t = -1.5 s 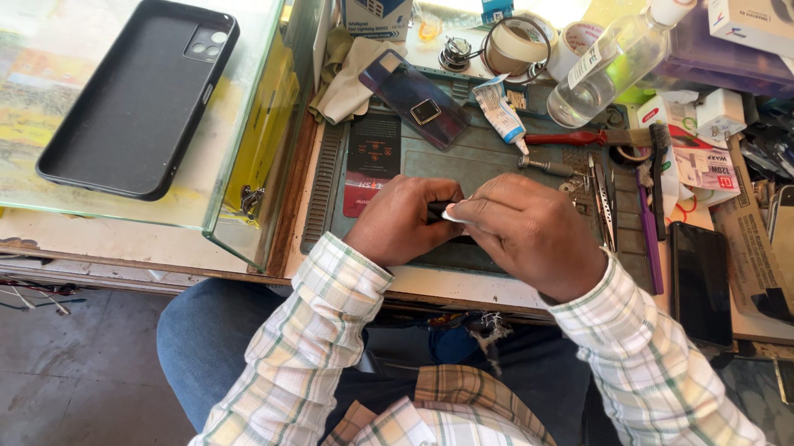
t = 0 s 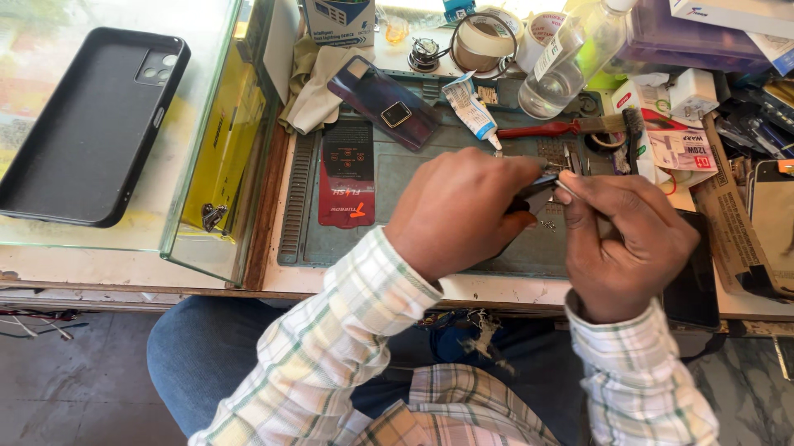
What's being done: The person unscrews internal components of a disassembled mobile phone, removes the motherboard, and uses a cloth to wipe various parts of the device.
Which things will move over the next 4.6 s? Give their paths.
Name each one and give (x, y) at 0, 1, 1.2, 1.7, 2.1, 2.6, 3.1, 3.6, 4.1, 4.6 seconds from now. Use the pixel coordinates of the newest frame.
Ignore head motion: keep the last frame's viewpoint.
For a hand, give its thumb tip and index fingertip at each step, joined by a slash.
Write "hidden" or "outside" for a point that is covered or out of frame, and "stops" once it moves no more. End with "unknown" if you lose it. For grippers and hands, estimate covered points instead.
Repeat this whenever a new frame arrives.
opened smartphone with exposed battery: (533, 192) (508, 211) (500, 217) (500, 214) (449, 200) (469, 199) (460, 218) (456, 219) (454, 217) (448, 217)
thin metal pry card with yellow print: (558, 182) (559, 233) (545, 240) (634, 221) (594, 188) (573, 185) stops
left hand: (531, 217)/(534, 177) (530, 229)/(524, 209) (530, 232)/(533, 205) (519, 214)/(512, 191) (460, 186)/(455, 174) (469, 184)/(463, 166) (417, 227)/(438, 194) (394, 245)/(416, 188) (394, 248)/(407, 181) (393, 252)/(411, 170)
right hand: (561, 185)/(568, 174) (554, 223)/(540, 197) (540, 225)/(523, 199) (618, 209)/(626, 197) (624, 168)/(634, 159) (555, 209)/(464, 211) (505, 255)/(486, 180) (477, 260)/(488, 176) stops

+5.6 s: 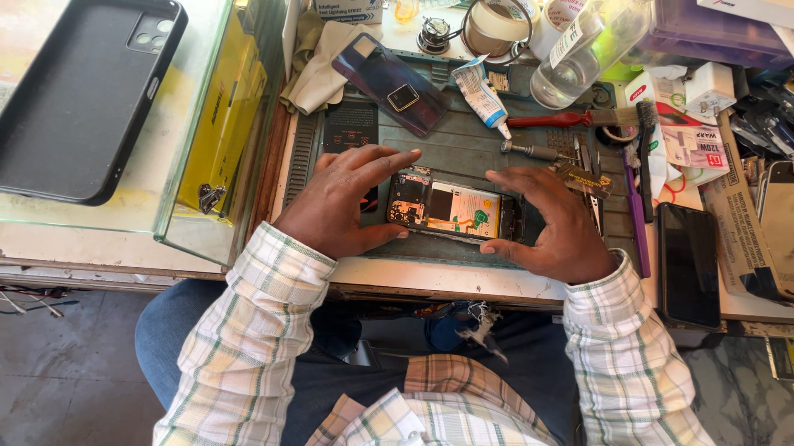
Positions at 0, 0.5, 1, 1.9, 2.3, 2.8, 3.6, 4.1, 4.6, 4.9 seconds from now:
black and copper motherboard cover: (412, 206) (415, 208) (403, 203) hidden hidden (416, 212) (391, 191) (395, 146) (426, 128) (415, 123)
left hand: (400, 241)/(417, 151) (404, 247)/(429, 155) (394, 181)/(404, 127) (435, 217)/(448, 191) (431, 210)/(435, 196) (433, 186)/(427, 173) (399, 162)/(399, 156) (403, 105)/(397, 96) (440, 103)/(434, 90) (440, 148)/(435, 107)

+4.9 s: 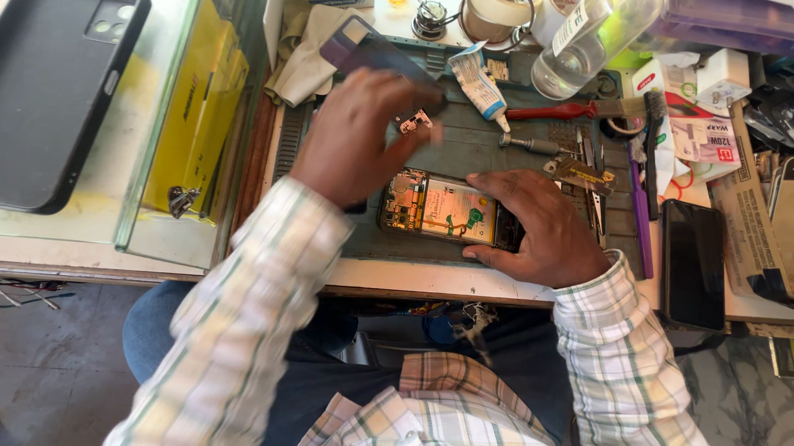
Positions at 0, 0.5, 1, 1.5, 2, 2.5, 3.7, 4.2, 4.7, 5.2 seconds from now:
opened smartphone with exposed battery: (447, 208) (440, 211) (403, 202) (396, 204) (396, 206) (438, 206) (433, 208) (435, 208) (444, 209) (445, 211)
black phone mid-frame with flex cable: (449, 207) (447, 209) (407, 200) (399, 203) (399, 204) (448, 202) (375, 64) (388, 80) stops
left hand: (432, 144)/(427, 99) (396, 246)/(402, 152) (400, 248)/(402, 160) (400, 249)/(401, 159) (401, 250)/(402, 162) (402, 249)/(401, 158) (391, 220)/(372, 175) (399, 241)/(387, 164) (406, 247)/(392, 166) (403, 249)/(395, 162)
right hand: (467, 258)/(475, 177) (462, 258)/(470, 177) (418, 220)/(423, 205) (413, 221)/(426, 205) (416, 220)/(427, 205) (453, 239)/(465, 183) (388, 105)/(413, 52) (466, 175)/(478, 128) (483, 252)/(491, 177) (479, 256)/(486, 170)

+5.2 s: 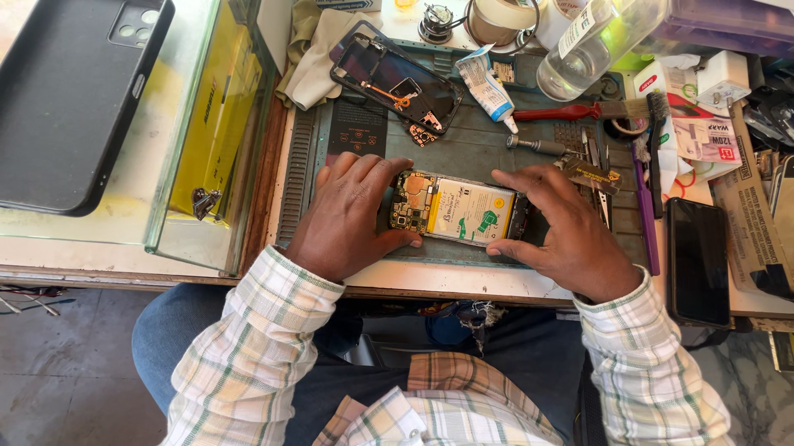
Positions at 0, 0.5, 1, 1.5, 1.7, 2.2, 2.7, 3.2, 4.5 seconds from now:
opened smartphone with exposed battery: (457, 211) (457, 213) (461, 213) (461, 214) (461, 215) (460, 213) (466, 206) (475, 190) (452, 187)
left hand: (415, 249)/(407, 163) (415, 247)/(411, 163) (416, 246)/(414, 156) (415, 246)/(415, 156) (417, 244)/(416, 159) (415, 247)/(414, 154) (413, 229)/(418, 135) (444, 209)/(460, 187) (475, 229)/(428, 138)
right hand: (489, 254)/(496, 171) (489, 218)/(492, 185) (511, 200)/(496, 183) (496, 214)/(493, 183) (489, 211)/(487, 191) (500, 203)/(489, 187) (513, 201)/(501, 182) (525, 200)/(514, 178) (485, 212)/(478, 192)

